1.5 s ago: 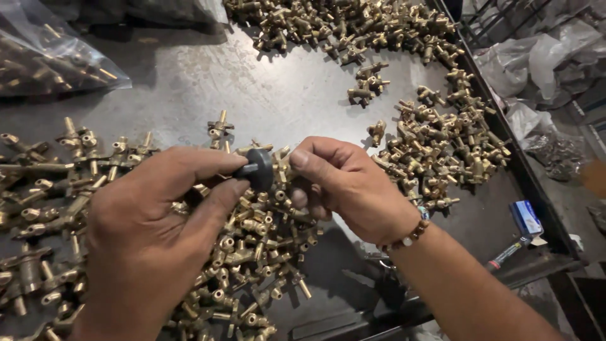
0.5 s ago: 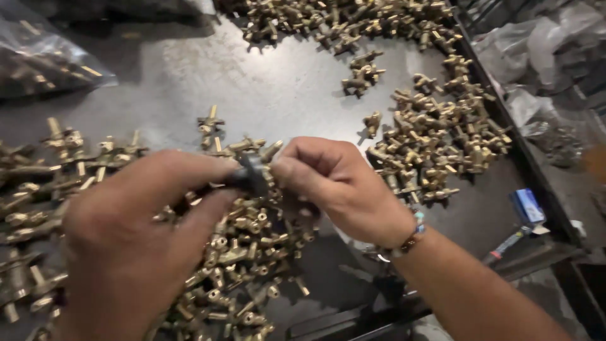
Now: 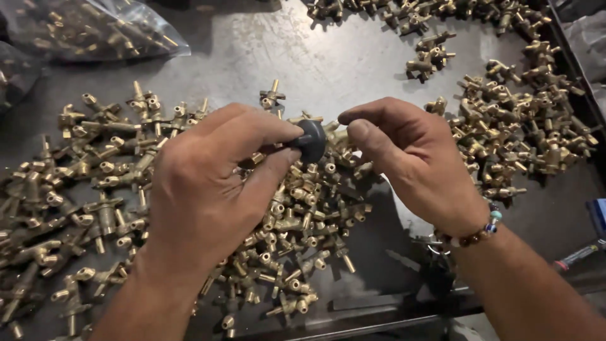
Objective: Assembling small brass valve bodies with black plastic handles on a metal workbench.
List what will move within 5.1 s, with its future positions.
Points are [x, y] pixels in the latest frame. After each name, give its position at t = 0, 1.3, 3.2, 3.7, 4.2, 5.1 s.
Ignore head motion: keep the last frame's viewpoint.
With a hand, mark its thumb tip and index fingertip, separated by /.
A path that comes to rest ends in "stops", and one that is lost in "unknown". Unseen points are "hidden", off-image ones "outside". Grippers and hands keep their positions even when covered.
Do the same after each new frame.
black plastic knob: [309, 141] [312, 139] [313, 145] [325, 147] [329, 149] [330, 136]
brass valve body: hidden hidden hidden hidden [443, 121] [365, 118]
left hand: [293, 153]/[295, 135] [299, 149]/[297, 139] [303, 157]/[304, 138] [312, 160]/[311, 140] [315, 161]/[314, 142] [315, 145]/[314, 130]

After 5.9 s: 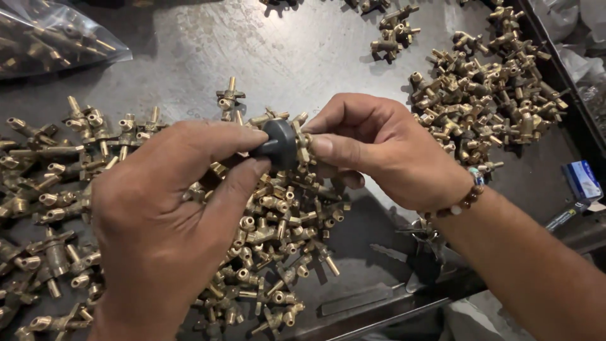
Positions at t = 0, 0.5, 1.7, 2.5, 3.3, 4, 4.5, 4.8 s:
black plastic knob: [277, 144] [273, 151] [279, 141] [290, 158] [234, 122] [272, 137] [294, 152] [295, 156]
brass valve body: hidden hidden [367, 115] [314, 158] hidden hidden hidden hidden
brass valve body: hidden hidden hidden hidden hidden [389, 153] [351, 124] [327, 142]
left hand: [261, 157]/[255, 135] [257, 166]/[251, 146] [267, 157]/[259, 136] [270, 175]/[268, 152] [220, 143]/[209, 121] [255, 155]/[252, 135] [275, 172]/[269, 145] [274, 175]/[269, 146]
right hand: [324, 142]/[312, 143] [306, 160]/[303, 148] [374, 131]/[368, 108] [326, 169]/[312, 153] [368, 130]/[378, 99] [383, 161]/[394, 137] [367, 115]/[367, 105] [347, 140]/[339, 130]

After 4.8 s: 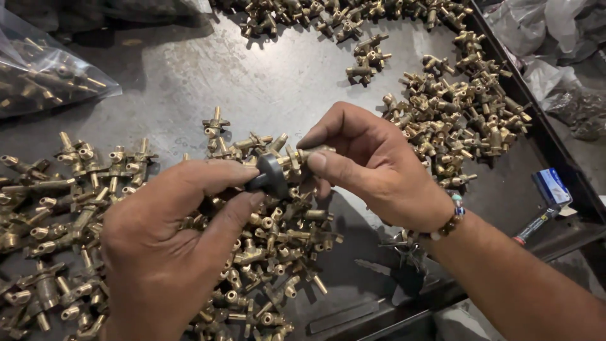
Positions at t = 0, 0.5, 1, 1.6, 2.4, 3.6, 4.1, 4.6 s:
black plastic knob: [270, 176] [269, 176] [258, 178] [219, 150] [243, 161] [281, 186] [270, 181] [208, 151]
brass valve body: [301, 161] [296, 169] [282, 177] [252, 178] hidden hidden hidden hidden
brass valve body: hidden hidden hidden hidden [380, 167] [306, 180] [293, 175] [277, 184]
left hand: [251, 195]/[244, 169] [254, 198]/[248, 169] [243, 200]/[237, 175] [208, 171]/[190, 153] [233, 178]/[226, 161] [264, 205]/[261, 182] [257, 201]/[249, 175] [199, 170]/[184, 155]
right hand: [319, 159]/[312, 150] [314, 172]/[302, 159] [294, 193]/[292, 173] [331, 166]/[306, 113] [361, 182]/[380, 157] [313, 188]/[306, 172] [305, 187]/[297, 169] [323, 182]/[301, 138]

